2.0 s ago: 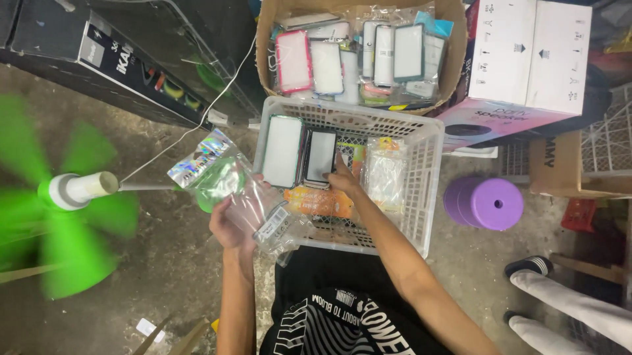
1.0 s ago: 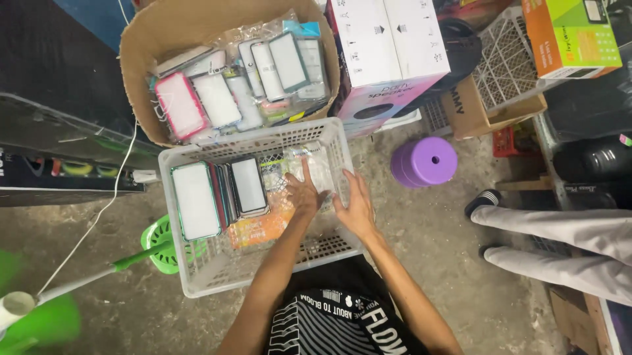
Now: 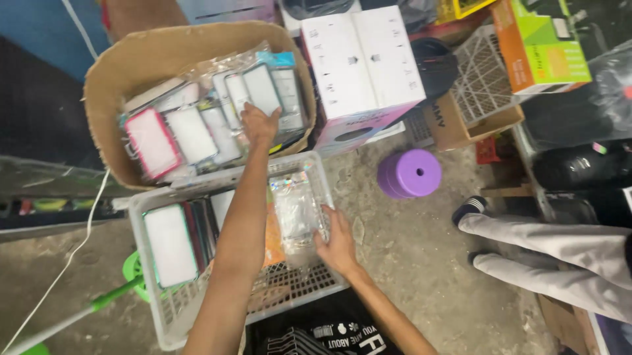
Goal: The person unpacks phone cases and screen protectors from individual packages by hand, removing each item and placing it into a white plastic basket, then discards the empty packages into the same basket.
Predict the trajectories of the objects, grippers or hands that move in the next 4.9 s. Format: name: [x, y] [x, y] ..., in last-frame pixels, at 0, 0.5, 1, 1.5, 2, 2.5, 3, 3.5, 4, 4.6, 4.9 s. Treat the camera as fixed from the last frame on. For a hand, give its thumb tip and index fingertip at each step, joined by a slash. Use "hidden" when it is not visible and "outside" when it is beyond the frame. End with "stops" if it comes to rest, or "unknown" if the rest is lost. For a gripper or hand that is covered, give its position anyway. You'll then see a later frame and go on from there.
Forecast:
teal-edged phone case: [262, 90] [220, 87] [195, 182] [205, 233] [242, 257] [236, 225] [223, 225] stops
plain clear plastic bag: [261, 87] [218, 85] [183, 178] [175, 229] [106, 255] [100, 335] outside [233, 292] [295, 224] [292, 224] [289, 224]
left hand: [281, 108]/[249, 107] [245, 126]/[241, 110] [208, 209]/[203, 187] [135, 231]/[147, 208] [55, 264]/[70, 247] outside/[47, 334] outside [201, 261]/[197, 245] [288, 208]/[257, 204] [291, 215]/[283, 209] [268, 127]/[252, 124]
right hand: [317, 230]/[325, 204] [302, 217]/[300, 197] [254, 227]/[244, 217] [255, 250]/[254, 256] [273, 265]/[268, 254] [245, 242]/[250, 213] [235, 242]/[240, 211] [273, 210]/[263, 204] [319, 214]/[319, 204] stops

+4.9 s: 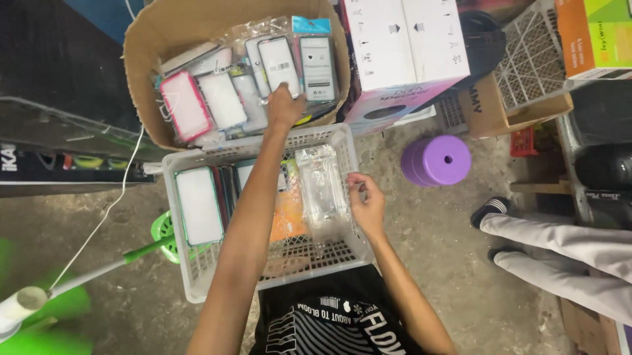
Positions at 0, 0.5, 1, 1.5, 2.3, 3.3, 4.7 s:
clear bag with blue header: [316, 62] [312, 66] [270, 115] [202, 204] [201, 199] [62, 303] [316, 187]
dark green-edged phone case: [317, 68] [311, 72] [274, 122] [211, 211] [226, 209] [250, 193] [246, 188]
left hand: [305, 94]/[289, 90] [302, 97]/[301, 100] [273, 176]/[273, 167] [189, 214]/[216, 175] [201, 200]/[223, 170] [67, 308]/[71, 282] [332, 203]/[306, 171]
right hand: [352, 183]/[351, 175] [352, 184]/[350, 176] [308, 177]/[311, 156] [268, 236]/[276, 213] [274, 231]/[271, 230] [266, 207]/[267, 195] [331, 190]/[345, 159]

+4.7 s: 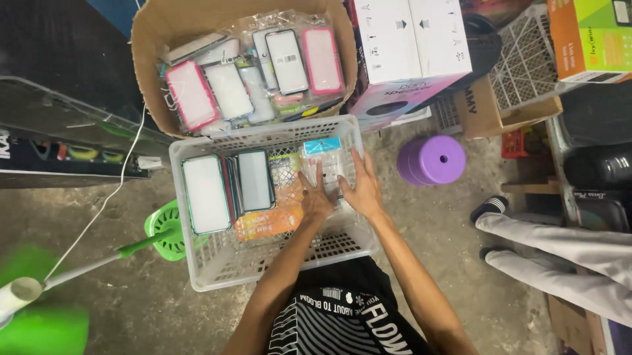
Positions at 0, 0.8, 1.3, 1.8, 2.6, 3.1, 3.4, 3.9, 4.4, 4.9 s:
pink-edged phone case: [193, 95] [191, 87] [211, 91] [197, 64] [177, 93] [248, 180] [235, 186] [242, 184] [236, 187] [253, 213]
clear bags with pink hangers: [191, 93] [189, 85] [209, 89] [194, 59] [167, 85] [243, 175] [231, 183] [235, 179] [221, 177] [189, 173]
left hand: [339, 193]/[313, 161] [209, 105]/[169, 105] [229, 104]/[215, 107] [209, 85]/[197, 82] [191, 126]/[191, 113] [239, 205]/[257, 176] [230, 192]/[258, 170] [250, 201]/[266, 170] [227, 187]/[246, 160] [205, 191]/[237, 162]
right hand: [341, 177]/[356, 147] [340, 173]/[350, 151] [340, 172]/[348, 151] [338, 170]/[345, 151] [332, 177]/[337, 158] [291, 221]/[287, 213] [297, 223]/[284, 219] [295, 211]/[289, 206] [286, 209]/[281, 207] [291, 221]/[288, 197]

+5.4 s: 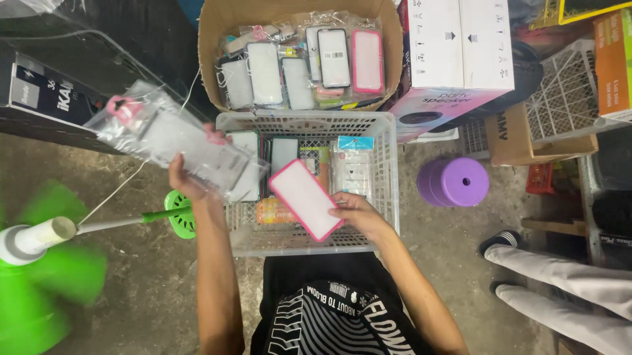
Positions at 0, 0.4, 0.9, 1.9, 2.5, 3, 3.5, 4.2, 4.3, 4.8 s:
pink-edged phone case: [306, 200] [287, 163] [283, 161] [289, 148] stops
clear bags with pink hangers: [176, 143] [172, 188] [205, 196] [253, 162] [251, 156] [228, 145] [170, 136] [145, 199] [160, 201] [275, 166]
black-rimmed phone case: [193, 153] [192, 195] [222, 202] [259, 166] [267, 165] [281, 186] [294, 199] [276, 162] stops
left hand: [179, 155]/[208, 126] [174, 203]/[193, 172] [207, 208]/[228, 176] [233, 154]/[270, 138] [250, 170]/[279, 136] [220, 159]/[256, 131] [162, 148]/[185, 115] [144, 209]/[164, 178] [157, 207]/[178, 177] [277, 171]/[278, 160]
right hand: [329, 211]/[327, 206] [299, 182]/[299, 174] [288, 186]/[303, 161] [313, 199]/[315, 200] [303, 196]/[297, 191] [305, 199]/[303, 188] [326, 210]/[321, 202] [287, 182]/[291, 166] [290, 182]/[293, 169] [298, 182]/[295, 167]

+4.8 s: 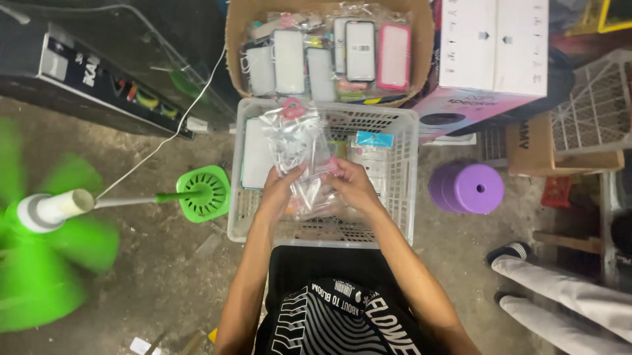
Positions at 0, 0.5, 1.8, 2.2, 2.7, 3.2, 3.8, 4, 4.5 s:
clear bags with pink hangers: [301, 160] [354, 170] [368, 169] stops
black-framed phone case: [360, 50] [360, 50] [360, 50] [357, 46] [364, 40] [343, 61] [307, 144] [316, 149] [328, 189]
clear bag with barcode label: [360, 46] [360, 46] [360, 46] [357, 43] [364, 36] [341, 58] [304, 138] [312, 142] [310, 137]
left hand: [302, 165]/[302, 154] [336, 169]/[333, 150] [366, 187]/[339, 156] [340, 195]/[324, 175] [325, 201]/[318, 184] [315, 152]/[320, 142] [279, 143]/[325, 131] [292, 148]/[338, 142] [293, 147]/[339, 146]
right hand: [322, 177]/[319, 163] [361, 213]/[371, 188] [374, 127]/[372, 123] [341, 77]/[365, 63] [348, 78]/[359, 78] [356, 102]/[360, 93] [332, 203]/[326, 191] [341, 190]/[335, 198] [348, 207]/[344, 193]

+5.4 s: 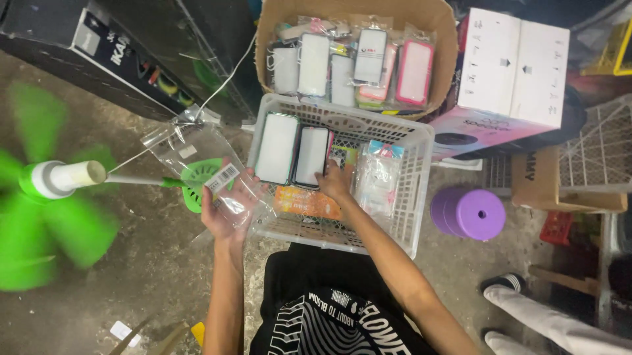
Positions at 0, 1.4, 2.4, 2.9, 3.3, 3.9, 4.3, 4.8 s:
clear bag with barcode label: [209, 173] [235, 173] [383, 175] [389, 181] [391, 179] [383, 171] stops
pink phone case in clear bag: [415, 72] [415, 72] [415, 72] [415, 72] [415, 72] [414, 68] [375, 56] [304, 143]
left hand: [201, 189]/[229, 158] [240, 182]/[246, 167] [372, 185]/[362, 165] [385, 195]/[363, 154] [382, 187]/[358, 152] [339, 203]/[329, 189] [331, 173]/[331, 161] [290, 135]/[318, 125]
right hand: [314, 173]/[322, 164] [325, 166]/[309, 170] [412, 193]/[410, 184] [409, 195]/[407, 183] [401, 158]/[400, 152] [391, 95]/[428, 80] [378, 97]/[396, 78] [335, 197]/[338, 190]

